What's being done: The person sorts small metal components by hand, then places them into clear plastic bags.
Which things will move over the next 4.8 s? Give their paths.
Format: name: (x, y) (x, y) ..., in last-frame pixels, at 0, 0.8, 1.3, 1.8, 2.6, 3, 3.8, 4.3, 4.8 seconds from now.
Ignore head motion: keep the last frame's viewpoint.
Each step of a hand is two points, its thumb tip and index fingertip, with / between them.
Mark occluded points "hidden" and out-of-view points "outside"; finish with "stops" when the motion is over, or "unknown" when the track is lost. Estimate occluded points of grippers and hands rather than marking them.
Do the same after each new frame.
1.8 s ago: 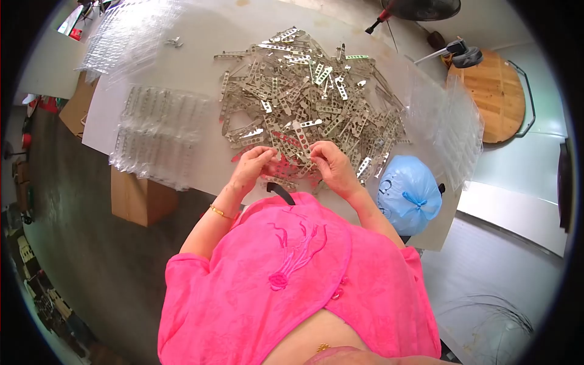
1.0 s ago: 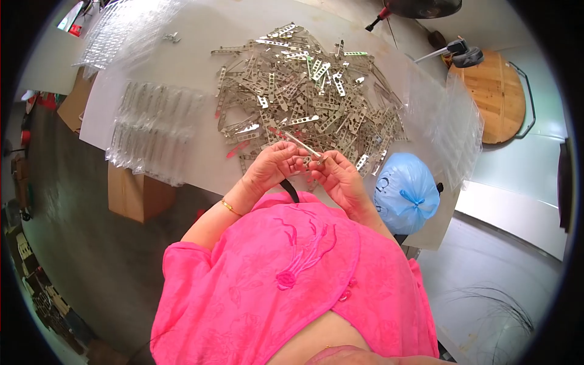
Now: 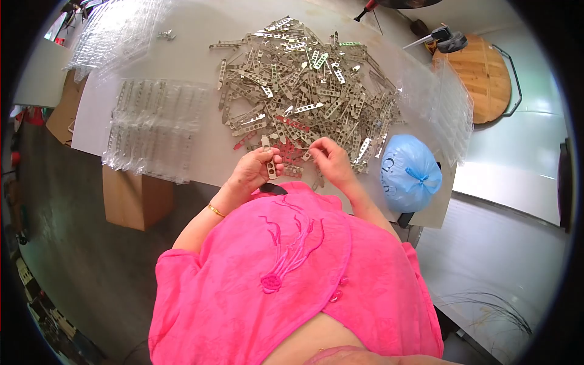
perforated metal strip: (269, 159) (282, 151) (280, 143) (268, 159) (285, 151) (310, 148) (314, 153) (296, 156) (271, 165)
perforated metal strip: hidden (288, 122) (305, 123) (282, 154) (308, 145) (326, 149) (323, 152) (305, 156) (279, 163)
left hand: (274, 151)/(278, 151) (287, 150)/(292, 152) (287, 141)/(293, 143) (274, 145)/(281, 152) (282, 140)/(284, 142) (306, 140)/(308, 141) (310, 145)/(313, 146) (292, 149)/(296, 149) (266, 152)/(271, 151)
right hand: (313, 153)/(312, 151) (303, 129)/(305, 124) (312, 134)/(314, 133) (287, 158)/(284, 160) (309, 150)/(312, 152) (327, 156)/(330, 157) (326, 159)/(329, 160) (307, 162)/(312, 164) (286, 160)/(291, 161)

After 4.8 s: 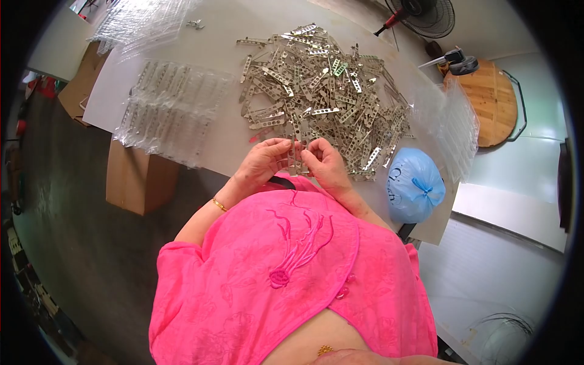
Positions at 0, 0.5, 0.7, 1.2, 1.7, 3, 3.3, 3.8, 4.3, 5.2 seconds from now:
perforated metal strip: (291, 155) (306, 152) (317, 152) (330, 146) (330, 152) (304, 148) (313, 147) (325, 150) (321, 152) (286, 152)
perforated metal strip: (298, 154) (312, 153) (320, 154) (346, 145) (339, 153) (312, 148) (321, 148) (332, 151) (332, 150) (295, 152)
left hand: (288, 142)/(292, 142) (305, 136)/(308, 137) (317, 137)/(321, 138) (329, 142)/(327, 136) (330, 149)/(329, 142) (303, 143)/(303, 137) (313, 142)/(312, 137) (324, 143)/(322, 140) (319, 143)/(315, 145) (287, 147)/(282, 143)
right hand: (306, 152)/(310, 154) (317, 149)/(320, 149) (321, 154)/(324, 154) (347, 146)/(348, 150) (339, 156)/(341, 158) (313, 150)/(315, 153) (322, 150)/(323, 153) (333, 154)/(334, 156) (335, 153)/(334, 155) (295, 157)/(297, 160)

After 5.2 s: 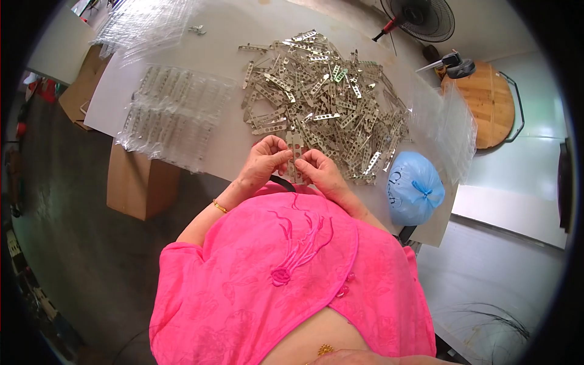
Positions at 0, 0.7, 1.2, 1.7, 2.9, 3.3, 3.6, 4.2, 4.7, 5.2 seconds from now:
perforated metal strip: (290, 156) (319, 165) (337, 161) (343, 150) (350, 173) (361, 185) hidden hidden hidden hidden
perforated metal strip: (298, 156) (323, 166) (340, 160) (346, 148) (352, 172) (362, 185) hidden hidden hidden hidden
left hand: (291, 151)/(286, 148) (323, 150)/(322, 149) (344, 147)/(344, 148) (344, 159)/(345, 161) (350, 181)/(350, 186) (365, 184)/(363, 188) (373, 187)/(370, 191) (365, 183)/(364, 188) (341, 177)/(340, 182) (334, 175)/(333, 180)
right hand: (299, 161)/(300, 165) (324, 159)/(322, 160) (349, 145)/(346, 144) (359, 140)/(357, 134) (362, 168)/(361, 160) (424, 194)/(424, 192) (413, 200)/(411, 199) (412, 192)/(420, 186) (410, 194)/(414, 191) (411, 197)/(412, 194)

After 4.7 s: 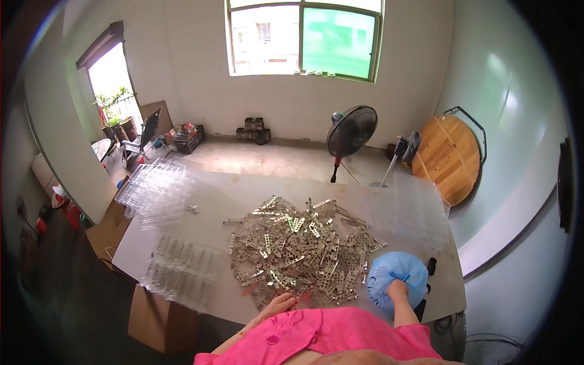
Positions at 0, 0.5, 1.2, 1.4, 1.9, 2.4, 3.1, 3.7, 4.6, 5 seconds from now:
perforated metal strip: hidden hidden hidden hidden (335, 288) (287, 287) hidden hidden (285, 284) (278, 275)
perforated metal strip: hidden hidden hidden hidden (336, 287) (288, 287) hidden hidden (285, 283) (279, 275)
small clear plastic bag: hidden hidden (404, 273) (402, 265) (346, 281) (301, 279) (279, 284) (289, 288) (300, 277) (294, 273)
left hand: (296, 298)/(298, 301) (293, 298)/(295, 302) (311, 300)/(313, 304) (317, 297)/(318, 300) (334, 291)/(338, 291) (287, 285)/(290, 288) (264, 290)/(266, 294) (276, 296)/(277, 300) (287, 285)/(291, 289) (279, 280)/(283, 283)
right hand: (391, 289)/(396, 285) (391, 290)/(392, 288) (415, 267)/(415, 272) (418, 259)/(413, 266) (354, 266)/(354, 274) (330, 257)/(327, 256) (216, 278)/(203, 295) outside (418, 328)/(426, 329) (303, 282)/(302, 272)

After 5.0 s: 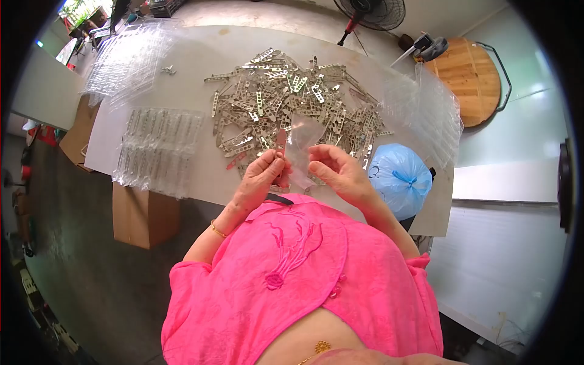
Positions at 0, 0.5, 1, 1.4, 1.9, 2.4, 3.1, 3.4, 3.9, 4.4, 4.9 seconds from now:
perforated metal strip: (280, 152) (262, 150) (256, 153) (273, 151) (291, 149) (288, 143) (242, 131) (235, 133) (244, 132) (261, 126) (266, 165)
perforated metal strip: (281, 151) (263, 149) (258, 153) (274, 151) (293, 149) (290, 143) (243, 128) (236, 131) (245, 130) (261, 124) (266, 165)
small clear plastic bag: (302, 151) (283, 150) (272, 171) (281, 175) (300, 159) (300, 163) (277, 151) (272, 152) (292, 143) (324, 130) (329, 130)
left hand: (280, 160)/(286, 164) (262, 158)/(268, 161) (254, 161)/(256, 152) (267, 169)/(269, 160) (283, 159)/(282, 152) (283, 154)/(283, 149) (242, 140)/(248, 145) (237, 143)/(244, 148) (246, 139)/(254, 143) (262, 132)/(270, 139) (273, 155)/(281, 156)
right hand: (315, 166)/(314, 150) (289, 155)/(287, 158) (277, 166)/(283, 165) (285, 170)/(292, 169) (310, 155)/(312, 153) (307, 163)/(309, 156) (314, 149)/(314, 145) (308, 151)/(307, 154) (306, 157)/(306, 145) (340, 136)/(337, 136) (348, 134)/(344, 136)

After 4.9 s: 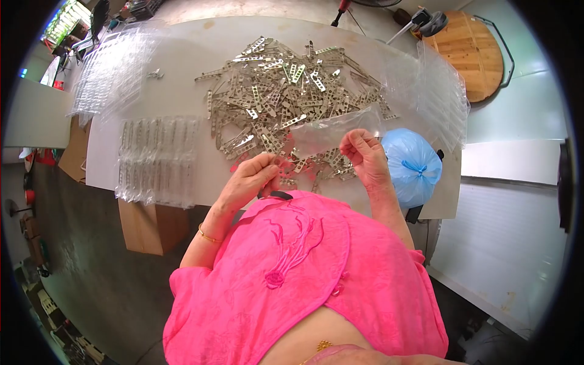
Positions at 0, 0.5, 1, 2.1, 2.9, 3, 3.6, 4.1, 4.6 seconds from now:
perforated metal strip: (271, 178) (265, 196) (260, 202) (288, 176) (294, 182) (290, 185) (272, 194) (277, 193) (302, 169)
perforated metal strip: (272, 178) (266, 196) (261, 202) (289, 176) (295, 182) (291, 185) (273, 195) (278, 193) (304, 169)
small clear plastic bag: (336, 131) (310, 153) (297, 158) (306, 146) (309, 157) (307, 161) (289, 183) (288, 189) (316, 166)
left hand: (278, 167)/(287, 165) (275, 186)/(276, 154) (272, 192)/(278, 168) (297, 169)/(294, 153) (300, 173)/(304, 155) (297, 177)/(302, 161) (274, 190)/(281, 178) (276, 180)/(280, 178) (298, 173)/(298, 171)
right hand: (356, 135)/(352, 137) (318, 159)/(314, 160) (273, 188)/(272, 188) (303, 170)/(299, 157) (312, 173)/(308, 166) (306, 177)/(300, 168) (304, 182)/(301, 172) (306, 188)/(304, 186) (336, 161)/(334, 160)

